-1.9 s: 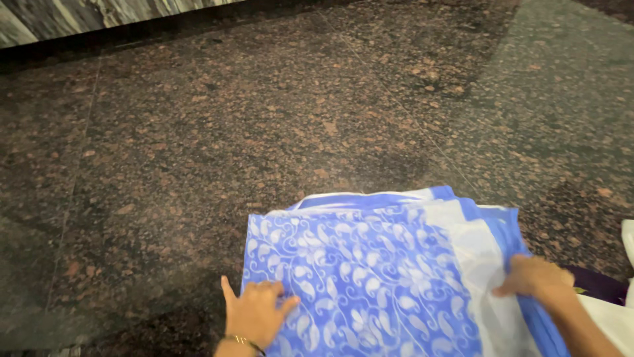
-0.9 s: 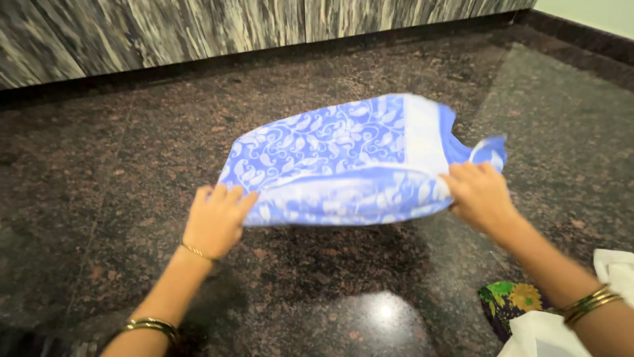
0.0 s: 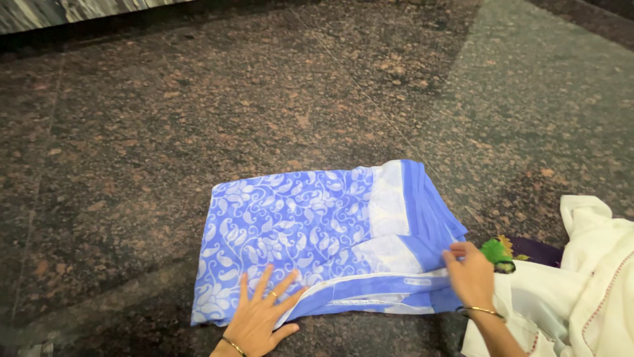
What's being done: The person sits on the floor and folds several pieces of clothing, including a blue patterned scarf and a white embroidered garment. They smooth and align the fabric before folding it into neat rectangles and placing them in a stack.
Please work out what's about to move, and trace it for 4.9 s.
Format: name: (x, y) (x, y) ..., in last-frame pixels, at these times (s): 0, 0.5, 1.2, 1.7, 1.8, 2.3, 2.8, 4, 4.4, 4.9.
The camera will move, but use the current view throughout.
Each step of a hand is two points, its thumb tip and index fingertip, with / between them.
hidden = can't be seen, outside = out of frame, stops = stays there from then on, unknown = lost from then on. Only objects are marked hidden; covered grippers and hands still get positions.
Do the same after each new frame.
blue and white paisley scarf: (327, 243) (296, 242) (286, 239) (288, 230) (292, 229) (301, 237) (315, 246) (276, 244) (278, 242) (332, 248)
left hand: (301, 326)/(307, 286) (279, 301)/(275, 268) (280, 309)/(269, 271) (276, 295)/(263, 264) (279, 297)/(267, 265) (274, 299)/(264, 267) (237, 300)/(200, 291) (241, 275)/(217, 259) (236, 258)/(238, 244) (365, 277)/(363, 240)
right hand: (446, 252)/(455, 247) (446, 260)/(441, 257) (356, 250)/(393, 256) (406, 208)/(406, 198) (412, 224)/(417, 218) (365, 248)/(372, 218) (415, 227)/(416, 226) (281, 215)/(284, 186) (297, 268)/(291, 236) (348, 286)/(335, 280)

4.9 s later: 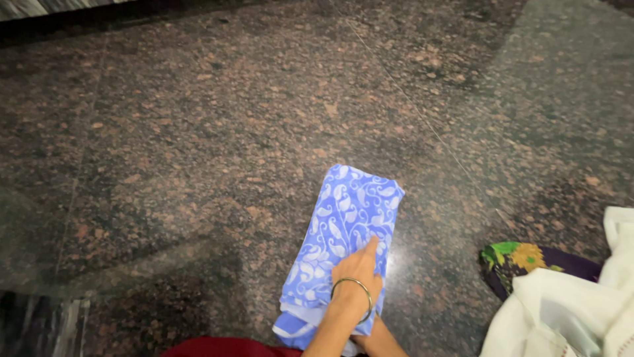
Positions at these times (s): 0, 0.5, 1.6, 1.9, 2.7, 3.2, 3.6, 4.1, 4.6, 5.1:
blue and white paisley scarf: (343, 248) (345, 256) (309, 248) outside stops
left hand: (376, 274)/(371, 237) (385, 297)/(360, 265) (329, 256)/(309, 225) (358, 268)/(322, 244) (408, 298)/(443, 289) outside/(488, 342) outside outside/(594, 353) outside outside
right hand: (354, 280)/(340, 274) (365, 297)/(354, 293) (352, 250)/(352, 223) (374, 283)/(369, 253) outside outside outside outside outside outside

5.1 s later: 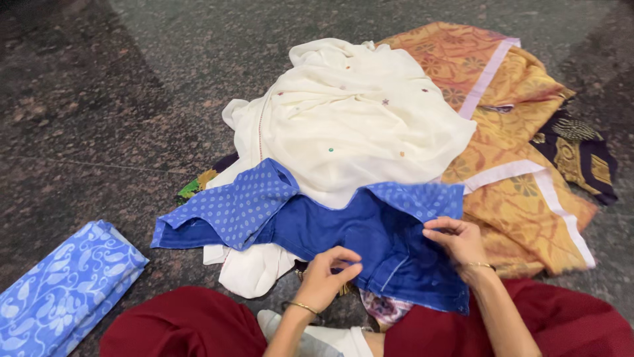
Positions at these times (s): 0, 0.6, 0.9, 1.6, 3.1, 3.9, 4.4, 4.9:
blue polka-dot blouse: (332, 228) (324, 238) (321, 235) (415, 246) (419, 283) (413, 284) (404, 231) (386, 233)
left hand: (361, 269)/(359, 259) (395, 248)/(399, 233) (393, 241)/(398, 239) (340, 230)/(336, 209) (389, 260)/(387, 245) (377, 240)/(371, 233) (312, 177)/(304, 174) (392, 196)/(388, 203)
right hand: (427, 236)/(429, 230) (411, 251)/(413, 226) (403, 249)/(400, 229) (568, 221)/(568, 219) (466, 251)/(433, 231) (394, 267)/(412, 255) (508, 177)/(492, 179) (408, 192)/(406, 201)

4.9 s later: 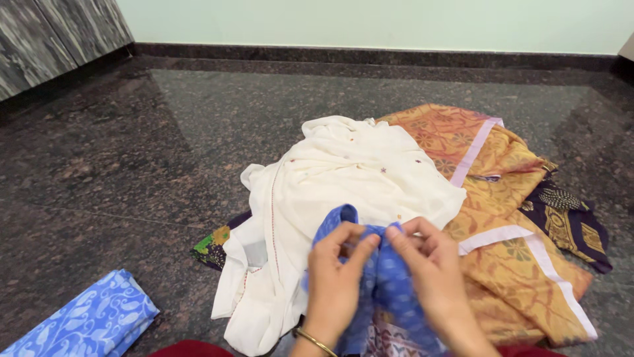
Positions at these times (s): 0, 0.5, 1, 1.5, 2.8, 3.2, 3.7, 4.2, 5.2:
blue and white paisley scarf: (87, 321) (87, 321) (87, 321) (87, 321) (87, 321) (87, 321) (87, 321) (87, 321) outside
blue polka-dot blouse: (371, 273) (390, 304) (417, 262) (374, 212) (393, 261) (390, 278) (374, 281) (218, 318) (184, 256)
left hand: (375, 236)/(372, 243) (389, 262)/(402, 244) (355, 258)/(351, 243) (330, 174)/(310, 175) (366, 301)/(376, 280) (357, 324)/(368, 296) (351, 280)/(336, 267) (182, 320)/(209, 303) (108, 348)/(80, 338)
right hand: (393, 233)/(392, 242) (401, 259)/(402, 238) (488, 202)/(491, 192) (467, 178)/(473, 171) outside/(395, 346) (405, 313)/(406, 317) (373, 299)/(368, 264) (249, 314)/(262, 268) (192, 242)/(189, 244)

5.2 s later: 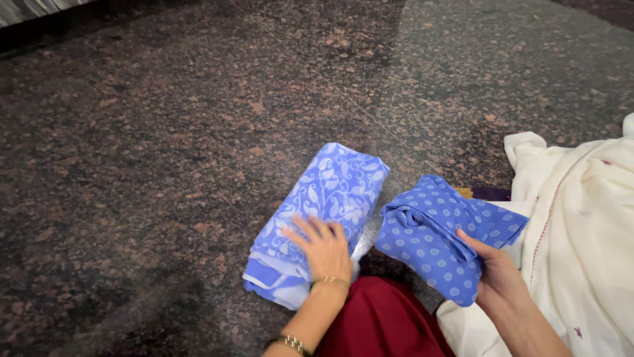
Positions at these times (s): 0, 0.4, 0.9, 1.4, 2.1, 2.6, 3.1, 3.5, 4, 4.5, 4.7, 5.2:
blue and white paisley scarf: (317, 223) (304, 221) (255, 212) (295, 204) (434, 238) (622, 293) outside hidden hidden hidden hidden hidden
blue polka-dot blouse: (444, 236) (412, 231) (315, 210) (370, 206) hidden hidden hidden hidden hidden hidden hidden hidden
left hand: (337, 245)/(328, 223) (305, 198)/(323, 179) (228, 186)/(251, 143) (337, 223)/(353, 191) (427, 311)/(465, 287) outside/(587, 341) outside unknown
right hand: (464, 233)/(453, 229) (428, 224)/(417, 218) (324, 212)/(365, 193) (327, 242)/(322, 225) (485, 242)/(492, 236) outside outside unknown

